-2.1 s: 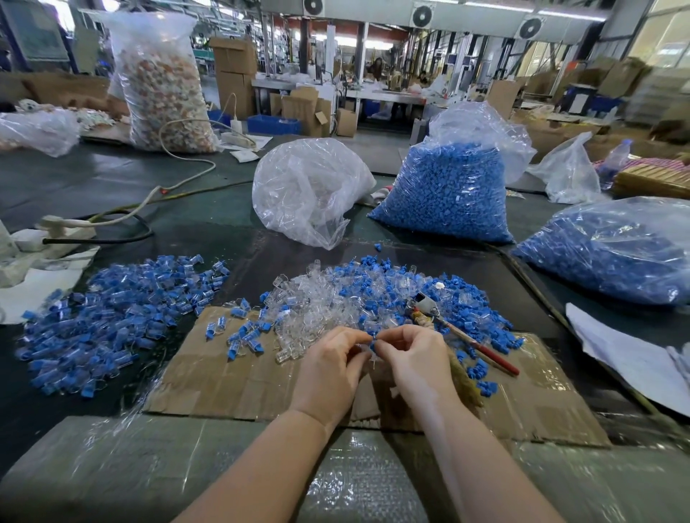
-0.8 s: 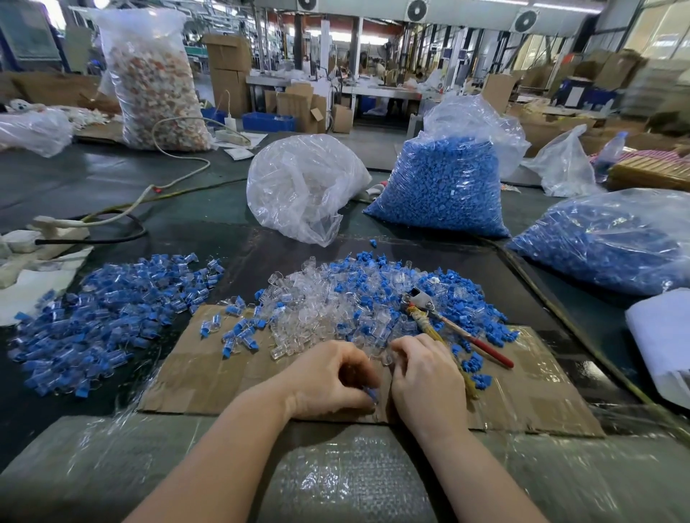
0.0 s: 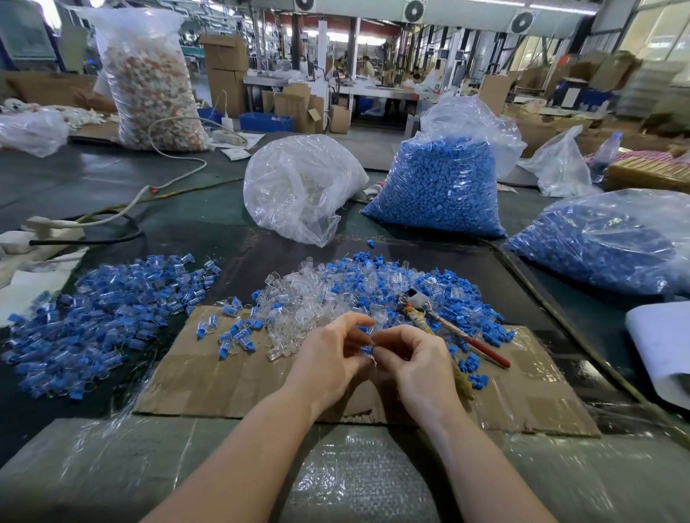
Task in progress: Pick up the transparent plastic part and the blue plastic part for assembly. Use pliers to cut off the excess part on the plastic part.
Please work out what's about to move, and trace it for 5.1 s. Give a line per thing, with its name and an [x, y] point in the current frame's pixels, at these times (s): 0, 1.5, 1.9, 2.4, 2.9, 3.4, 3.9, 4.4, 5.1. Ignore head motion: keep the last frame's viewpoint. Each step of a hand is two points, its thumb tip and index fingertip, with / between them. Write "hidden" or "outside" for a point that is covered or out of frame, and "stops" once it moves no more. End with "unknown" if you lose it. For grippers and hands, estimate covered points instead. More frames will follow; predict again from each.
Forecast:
pliers with red and yellow handles: [437, 327] [437, 327] [437, 327] [437, 327] [437, 327] [430, 325] [425, 313] [378, 340] [380, 347]
small blue plastic part: [367, 349] [367, 344] [366, 347] [366, 349] [365, 347] [357, 334] [349, 322] [342, 311] [344, 317]
small transparent plastic part: [363, 344] [358, 347] [361, 351] [360, 348] [361, 346] [353, 334] [346, 322] [339, 312] [341, 316]
left hand: [370, 358]/[379, 322] [359, 345]/[363, 343] [360, 349]/[366, 347] [358, 346]/[364, 343] [362, 345]/[362, 344] [360, 343]/[360, 341] [351, 327]/[351, 328] [334, 307]/[336, 310] [336, 311]/[339, 313]
right hand: [372, 349]/[368, 340] [374, 343]/[374, 346] [366, 347]/[373, 358] [363, 353]/[358, 336] [366, 349]/[367, 333] [428, 347]/[448, 333] [420, 322]/[441, 322] [384, 366]/[384, 357] [389, 368]/[385, 364]

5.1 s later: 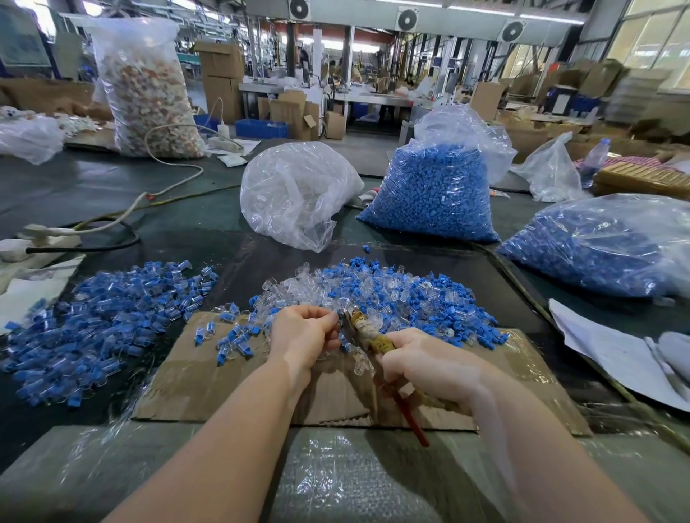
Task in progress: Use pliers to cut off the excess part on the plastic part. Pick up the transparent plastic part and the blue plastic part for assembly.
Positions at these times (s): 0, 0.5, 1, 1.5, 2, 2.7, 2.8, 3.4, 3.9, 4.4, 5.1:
pliers with red and yellow handles: [376, 350] [378, 349] [423, 325] [423, 329] [422, 326] [432, 335] stops
small blue plastic part: hidden hidden hidden hidden hidden hidden hidden hidden [374, 345] [366, 356] [363, 355]
left hand: [333, 316]/[335, 317] [336, 315]/[338, 315] [252, 308]/[255, 307] [317, 324]/[319, 317] [375, 356]/[374, 333] [362, 347]/[367, 334] [363, 347]/[369, 338] [361, 344]/[365, 336] [353, 344]/[362, 344] [359, 356]/[362, 351] [357, 349]/[364, 348]
right hand: [385, 371]/[382, 367] [384, 367]/[383, 373] [407, 336]/[430, 311] [408, 333]/[432, 306] [405, 334]/[430, 308] [387, 309]/[379, 304] [386, 308]/[380, 307] [390, 311]/[381, 313] [377, 347]/[376, 351] [368, 361]/[376, 371] [360, 364]/[363, 346]

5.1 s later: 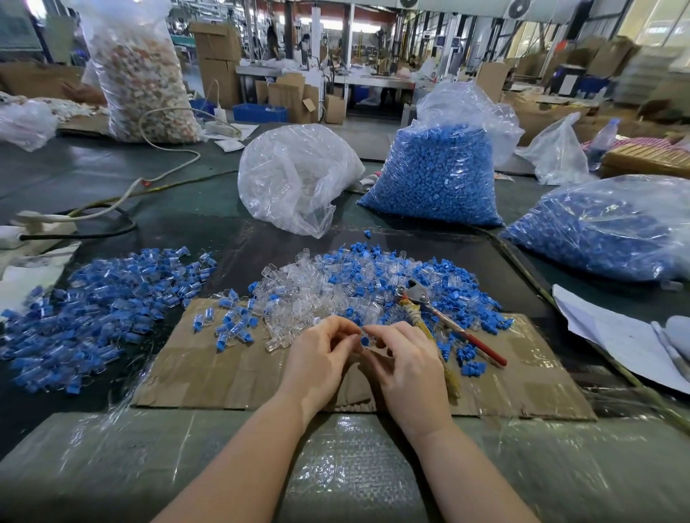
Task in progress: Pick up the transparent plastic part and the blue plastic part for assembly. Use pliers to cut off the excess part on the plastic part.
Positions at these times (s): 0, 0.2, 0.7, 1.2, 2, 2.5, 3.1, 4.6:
pliers with red and yellow handles: [434, 320] [434, 320] [434, 320] [426, 316] [381, 341] [382, 341] [377, 331] [439, 328]
small blue plastic part: [364, 341] [365, 343] [364, 343] [357, 329] [346, 309] [346, 310] hidden hidden
small transparent plastic part: [359, 338] [360, 340] [361, 338] [353, 328] [342, 312] [343, 311] hidden hidden
left hand: [358, 335]/[366, 334] [359, 336]/[366, 335] [365, 340]/[365, 338] [361, 340]/[362, 337] [341, 311]/[344, 312] [340, 310]/[342, 310] [329, 298]/[331, 296] [355, 326]/[354, 307]
right hand: [361, 350]/[364, 332] [356, 348]/[360, 333] [376, 348]/[373, 324] [414, 334]/[449, 313] [393, 387]/[393, 373] [395, 376]/[387, 365] [378, 372]/[367, 335] [375, 325]/[371, 315]

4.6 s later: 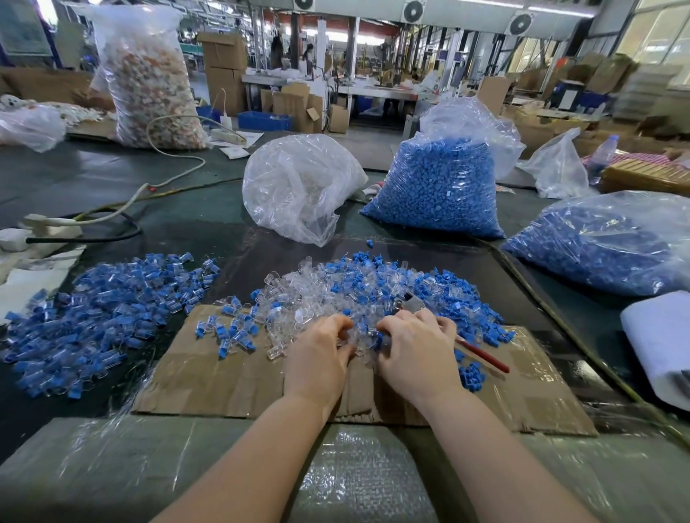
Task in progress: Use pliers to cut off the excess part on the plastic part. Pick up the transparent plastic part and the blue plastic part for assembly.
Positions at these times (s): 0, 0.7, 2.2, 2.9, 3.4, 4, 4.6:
pliers with red and yellow handles: [459, 341] [459, 341] [459, 341] [459, 341] [459, 341] [421, 329] [376, 337]
small blue plastic part: hidden hidden [363, 346] [362, 345] [364, 347] [356, 327] [347, 308]
small transparent plastic part: [349, 335] [352, 340] [357, 346] [357, 344] [359, 344] [354, 335] [343, 310]
left hand: [357, 336]/[356, 316] [350, 333]/[353, 327] [355, 343]/[364, 338] [354, 342]/[363, 338] [358, 345]/[365, 342] [352, 338]/[355, 332] [341, 309]/[343, 307]
right hand: [376, 335]/[373, 325] [385, 320]/[376, 325] [364, 359]/[373, 365] [356, 356]/[358, 336] [355, 355]/[358, 343] [418, 349]/[446, 325] [380, 346]/[390, 359]

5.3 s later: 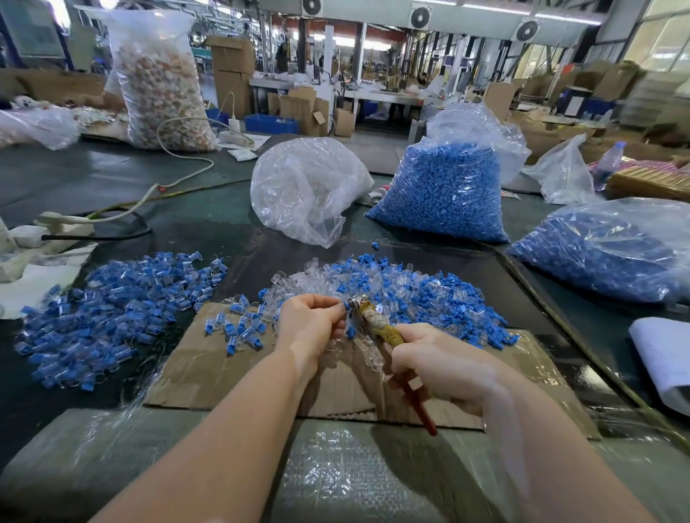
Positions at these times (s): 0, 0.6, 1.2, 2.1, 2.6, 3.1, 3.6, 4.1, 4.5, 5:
pliers with red and yellow handles: [383, 336] [383, 341] [373, 333] [422, 320] [436, 332] stops
small transparent plastic part: hidden hidden hidden hidden hidden hidden [380, 346] [361, 333] stops
left hand: [340, 308]/[341, 307] [341, 310]/[342, 309] [310, 299]/[313, 296] [359, 348]/[358, 336] [271, 302]/[270, 283] [398, 375]/[398, 352] [380, 342]/[376, 342] [356, 326]/[359, 332] [357, 331]/[359, 333] [357, 335]/[363, 327]
right hand: [392, 367]/[386, 356] [391, 365]/[385, 363] [371, 365]/[371, 337] [402, 329]/[433, 311] [386, 326]/[380, 325] [380, 325]/[369, 332] [379, 314]/[378, 315] [369, 335]/[377, 338] [376, 340]/[374, 334] [369, 343]/[375, 352]

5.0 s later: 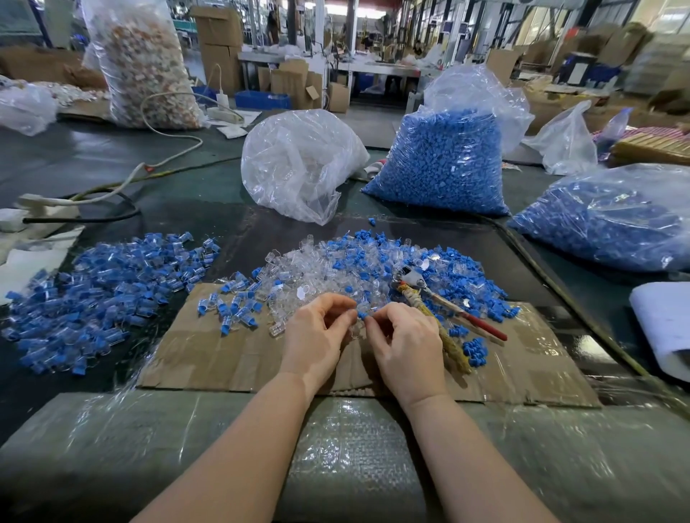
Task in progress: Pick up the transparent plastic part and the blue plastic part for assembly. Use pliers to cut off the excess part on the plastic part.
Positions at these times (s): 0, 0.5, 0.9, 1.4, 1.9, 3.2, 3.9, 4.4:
pliers with red and yellow handles: [436, 307] [436, 307] [436, 307] [436, 307] [423, 300] [381, 321] stops
small blue plastic part: [362, 315] [365, 316] [361, 315] [363, 315] hidden [349, 295] stops
small transparent plastic part: [356, 313] [360, 315] [359, 310] [359, 312] [357, 307] [346, 298] stops
left hand: [354, 311]/[360, 303] [357, 315]/[367, 310] [353, 311]/[364, 302] [358, 313]/[365, 307] [355, 307]/[360, 300] [344, 294]/[348, 289] [339, 291]/[344, 287] [337, 294]/[343, 290]
right hand: [366, 319]/[373, 328] [363, 319]/[371, 330] [357, 324]/[362, 310] [358, 315]/[356, 309] [422, 315]/[446, 303] [393, 338]/[392, 336] stops

